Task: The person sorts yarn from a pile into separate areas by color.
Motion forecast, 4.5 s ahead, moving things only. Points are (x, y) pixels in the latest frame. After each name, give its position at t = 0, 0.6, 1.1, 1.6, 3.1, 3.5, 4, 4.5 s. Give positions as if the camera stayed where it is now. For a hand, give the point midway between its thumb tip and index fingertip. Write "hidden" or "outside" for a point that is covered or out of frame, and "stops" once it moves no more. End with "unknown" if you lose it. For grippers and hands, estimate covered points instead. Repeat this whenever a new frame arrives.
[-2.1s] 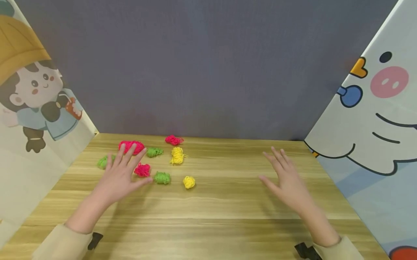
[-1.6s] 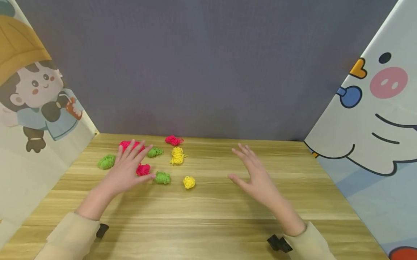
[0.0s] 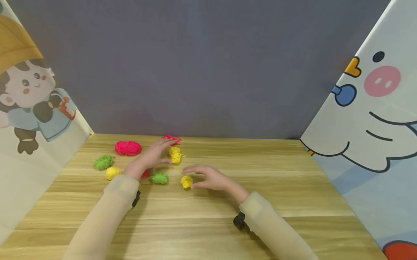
small yellow yarn ball: (186, 182) (187, 183) (189, 185) (192, 187) (229, 169) (241, 162) (252, 158) (258, 154)
right hand: (188, 182) (185, 185) (187, 188) (190, 190) (228, 171) (241, 165) (253, 159) (260, 155)

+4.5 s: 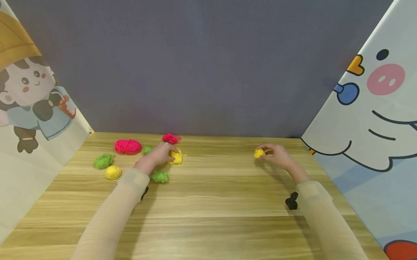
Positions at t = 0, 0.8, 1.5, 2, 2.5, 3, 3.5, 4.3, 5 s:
loose yellow yarn bundle: (177, 157) (176, 157) (176, 157) (175, 156) (176, 157) (176, 159) (176, 159) (185, 155) (203, 155)
left hand: (177, 157) (177, 157) (177, 157) (175, 155) (175, 154) (176, 158) (176, 158) (184, 156) (201, 155)
right hand: (261, 154) (268, 157) stops

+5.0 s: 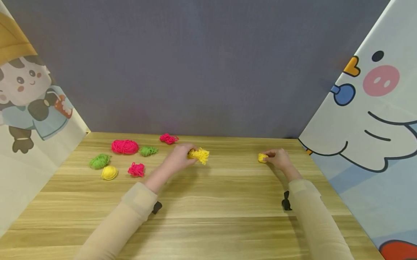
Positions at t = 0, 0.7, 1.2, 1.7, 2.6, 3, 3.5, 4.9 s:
loose yellow yarn bundle: (200, 155) (222, 158) (231, 160) (241, 161) (249, 163) (251, 165) (254, 164) (253, 167)
left hand: (199, 156) (221, 158) (231, 160) (240, 162) (248, 163) (251, 165) (253, 166) (248, 161)

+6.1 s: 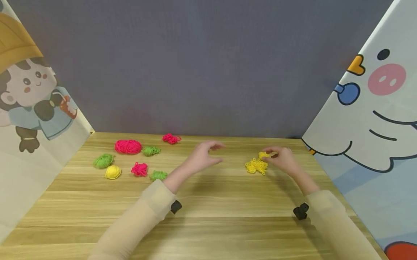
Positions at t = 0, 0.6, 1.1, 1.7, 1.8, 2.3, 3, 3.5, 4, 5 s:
smooth round yellow yarn ball: (113, 172) (113, 172) (113, 172) (113, 172) (113, 172) (113, 172) (113, 172) (114, 170) (114, 171) (119, 163)
left hand: (226, 153) (201, 154) (179, 157) (157, 164) (153, 165) (134, 166) (117, 169) (116, 172) (116, 172) (120, 164)
right hand: (265, 156) (263, 159) (260, 163) (260, 166) stops

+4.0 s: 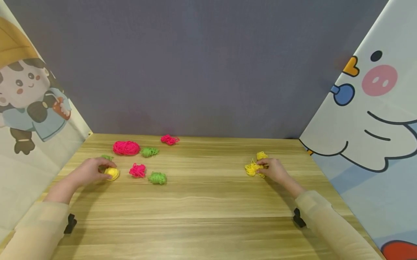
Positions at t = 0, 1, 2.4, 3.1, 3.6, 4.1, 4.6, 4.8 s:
smooth round yellow yarn ball: (111, 173) (117, 166) (149, 154) (171, 149) (183, 144) (193, 136) (207, 136) (212, 136)
left hand: (113, 174) (118, 166) (148, 154) (170, 149) (181, 143) (192, 136) (208, 135) (213, 136)

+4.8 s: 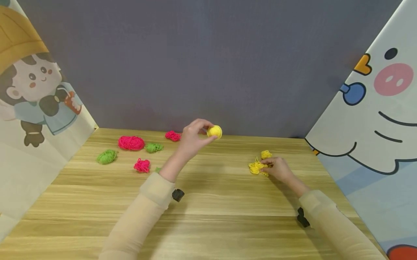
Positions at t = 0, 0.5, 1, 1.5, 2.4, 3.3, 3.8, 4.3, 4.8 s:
smooth round yellow yarn ball: (214, 132) (225, 135) (234, 138) (241, 143) (243, 157) (249, 158) stops
left hand: (217, 132) (228, 135) (238, 138) (245, 142) (247, 156) (248, 159) (252, 159) (250, 157) (247, 153)
right hand: (264, 168) (263, 167) (263, 165) (265, 165) (266, 167) (266, 168) (266, 167) (266, 164) (264, 156)

